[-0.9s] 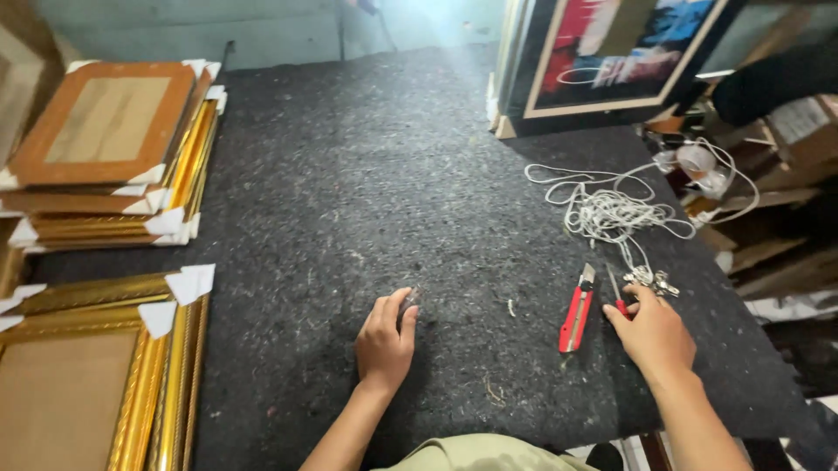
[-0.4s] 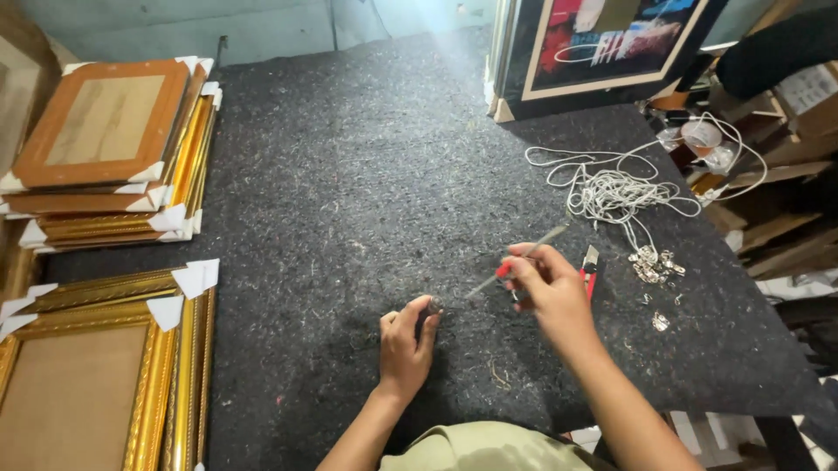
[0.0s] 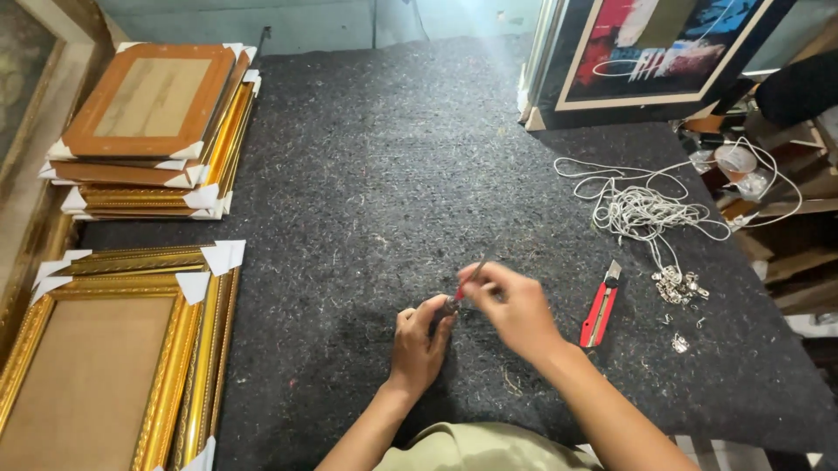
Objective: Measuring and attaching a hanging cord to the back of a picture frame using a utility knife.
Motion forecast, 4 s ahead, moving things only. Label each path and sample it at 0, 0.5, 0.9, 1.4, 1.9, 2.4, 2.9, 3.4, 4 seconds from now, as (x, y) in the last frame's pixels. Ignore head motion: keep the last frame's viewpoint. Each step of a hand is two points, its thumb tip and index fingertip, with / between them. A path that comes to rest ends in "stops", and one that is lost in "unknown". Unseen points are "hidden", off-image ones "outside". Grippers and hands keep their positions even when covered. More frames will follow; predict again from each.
metal screwdriver shaft with red collar: (465, 285) (498, 269) (518, 270) (515, 253) (475, 285) (475, 291) (630, 276) (632, 291) (630, 296)
clear plastic screwdriver handle: (443, 311) (451, 308) (451, 304) (448, 305) (448, 307) (449, 312) (621, 314) (632, 326) (644, 339)
left hand: (448, 319)/(448, 301) (455, 316)/(456, 299) (451, 316)/(452, 295) (453, 315)/(452, 294) (452, 317)/(452, 295) (460, 323)/(447, 291) (459, 320)/(446, 292) (460, 321)/(457, 299) (351, 272)/(326, 249)
right hand: (464, 288)/(459, 281) (509, 255)/(501, 253) (515, 261)/(496, 249) (505, 262)/(494, 261) (464, 305)/(458, 279) (455, 304)/(453, 286) (611, 294)/(623, 283) (620, 296)/(639, 274) (521, 264)/(530, 233)

